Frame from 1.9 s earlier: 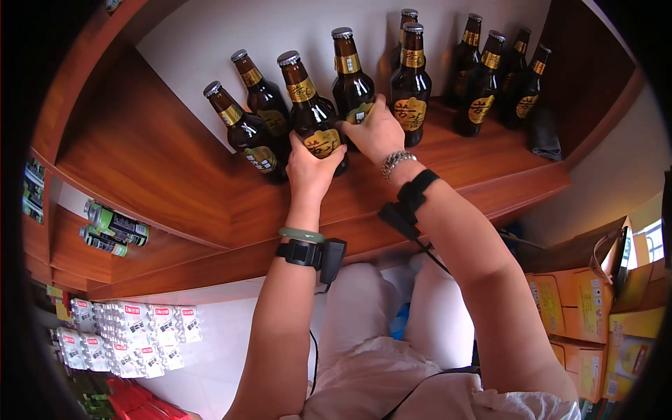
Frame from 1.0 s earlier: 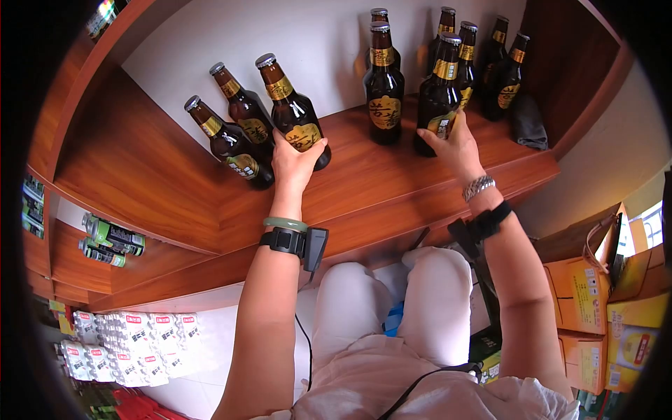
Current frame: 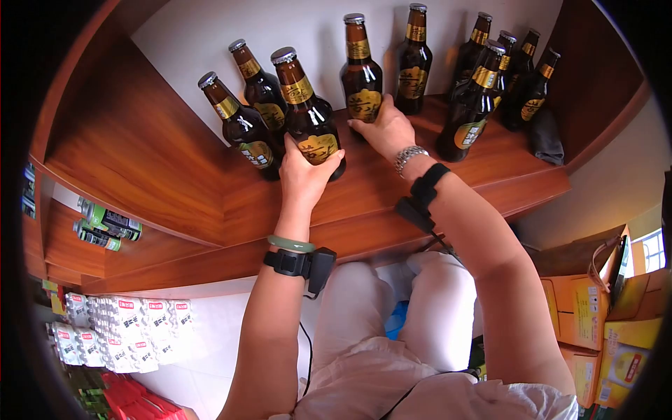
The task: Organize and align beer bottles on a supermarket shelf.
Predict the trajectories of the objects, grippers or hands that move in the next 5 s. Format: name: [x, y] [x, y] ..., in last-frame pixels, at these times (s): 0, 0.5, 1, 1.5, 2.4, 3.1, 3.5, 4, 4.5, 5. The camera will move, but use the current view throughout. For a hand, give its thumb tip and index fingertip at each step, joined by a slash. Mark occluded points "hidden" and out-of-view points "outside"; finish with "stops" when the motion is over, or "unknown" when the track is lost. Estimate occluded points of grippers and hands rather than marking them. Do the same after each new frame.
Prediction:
brown beer bottle with white-lettered label: [470, 108] [470, 108] [470, 108] [470, 108] [457, 101] [459, 93] [432, 68] [417, 56] stops
brown beer bottle with gold label: [361, 81] [333, 70] stops
brown beer bottle with gold label: [413, 65] [413, 65] [413, 65] [413, 65] [419, 57] [405, 84] [406, 84] [408, 86] [408, 86] [412, 89]
left hand: [342, 152]/[308, 131] [342, 142]/[306, 123] [343, 138]/[307, 120] [341, 152]/[299, 126] [435, 76]/[400, 57] [416, 101]/[382, 77] [420, 112]/[379, 87] [420, 114]/[384, 90] [419, 116]/[381, 88] [385, 122]/[385, 100]
right hand: [351, 124]/[380, 107] [329, 113]/[353, 96] [355, 131]/[363, 106] [471, 132]/[499, 114] [437, 147]/[463, 120] [433, 138]/[457, 117] [413, 116]/[438, 105] [399, 99]/[422, 92] [414, 128]/[423, 102] [393, 134]/[416, 108]

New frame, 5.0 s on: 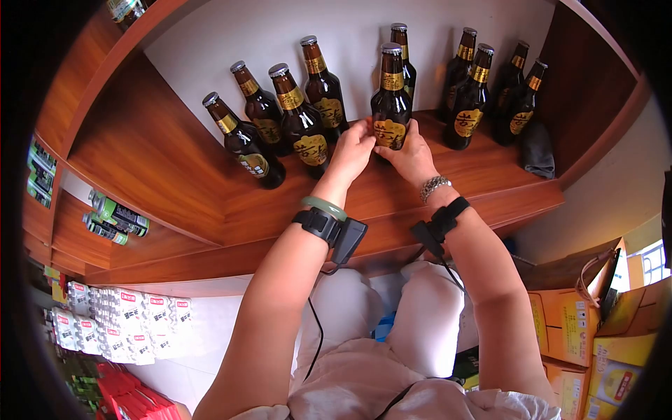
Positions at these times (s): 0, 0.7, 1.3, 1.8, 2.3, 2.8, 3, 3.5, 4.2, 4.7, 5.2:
brown beer bottle with gold label: [302, 127] [302, 127] [302, 127] [302, 127] [302, 127] [302, 127] [302, 127] [302, 127] [302, 127] [302, 127] [317, 133]
brown beer bottle with white-lettered label: [404, 73] [397, 72] [377, 100] [382, 113] [385, 111] [388, 107] stops
brown beer bottle with gold label: [391, 107] [418, 105] [418, 102] [405, 84] [402, 80] [405, 73] stops
left hand: [371, 137]/[373, 116] [399, 89]/[380, 77] [393, 114]/[364, 101] [398, 147]/[369, 117] [399, 153]/[372, 125] [402, 151]/[374, 127] [404, 149]/[374, 127] [404, 146]/[376, 126] [407, 147]/[374, 119] [308, 162]/[273, 143] [338, 168]/[317, 144]
right hand: [378, 149]/[401, 124] [400, 148]/[425, 127] [400, 141]/[426, 119] [393, 120]/[414, 106] [390, 110]/[407, 100] [407, 146]/[415, 125] [407, 154]/[410, 133] [399, 148]/[406, 132] [387, 195]/[386, 182] [366, 205]/[367, 193] [353, 205]/[364, 187]

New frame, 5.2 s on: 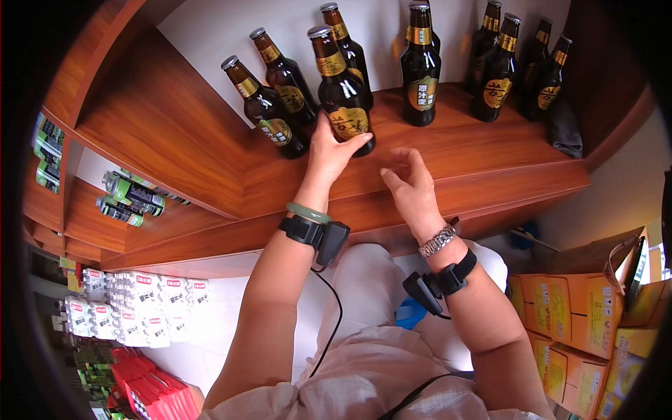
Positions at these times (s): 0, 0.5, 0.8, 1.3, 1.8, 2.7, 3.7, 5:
brown beer bottle with gold label: [342, 98] [373, 101] [373, 101] [373, 101] [373, 101] [372, 96] [354, 58] [357, 60]
brown beer bottle with gold label: [350, 57] [350, 57] [340, 59] [333, 64] [321, 104] [318, 115] [318, 115] [332, 94]
left hand: [365, 135]/[343, 110] [328, 111]/[314, 80] [352, 68]/[328, 59] [359, 78]/[323, 67] [342, 122]/[316, 101] [382, 158]/[387, 143] [394, 116]/[373, 93] [364, 136]/[336, 114]
right hand: [382, 172]/[393, 153] [383, 168]/[407, 130] [379, 174]/[402, 137] [376, 171]/[402, 132] [377, 173]/[402, 133] [397, 153]/[396, 141] [405, 151]/[403, 140] [393, 160]/[391, 156]

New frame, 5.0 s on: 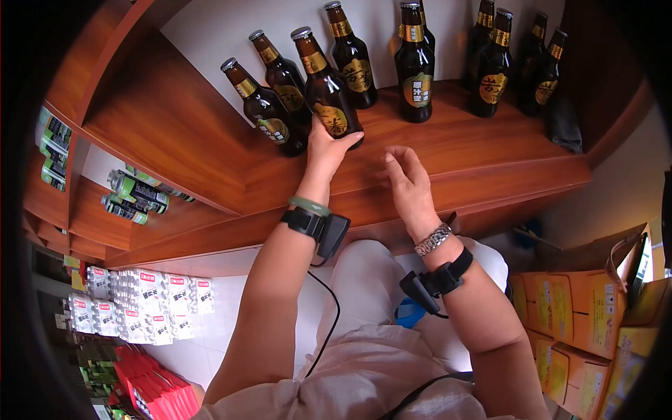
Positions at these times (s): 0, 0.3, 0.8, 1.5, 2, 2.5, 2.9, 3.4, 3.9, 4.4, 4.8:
brown beer bottle with white-lettered label: [266, 111] [266, 111] [266, 111] [267, 110] [243, 126] [231, 130] [231, 130] [231, 130] [231, 130] [230, 131] [236, 108]
brown beer bottle with gold label: [284, 80] [284, 80] [284, 80] [284, 80] [284, 80] [284, 80] [285, 80] [282, 90] [267, 131] stops
left hand: [360, 133]/[333, 112] [361, 121]/[331, 105] [357, 128]/[320, 102] [300, 126]/[267, 114] [274, 134]/[244, 135] [276, 150]/[244, 135] [309, 92]/[272, 86] [307, 104]/[275, 96] [298, 148]/[270, 132] [253, 149]/[225, 142] [263, 123]/[251, 115]
right hand: [387, 155]/[386, 152] [388, 155]/[387, 152] [385, 157]/[384, 153] [371, 168]/[371, 163] [374, 169]/[375, 165] [365, 173]/[364, 170] [367, 173]/[366, 169] [370, 169]/[369, 166] [368, 173]/[366, 170] [365, 175]/[365, 174] [363, 177]/[361, 173]

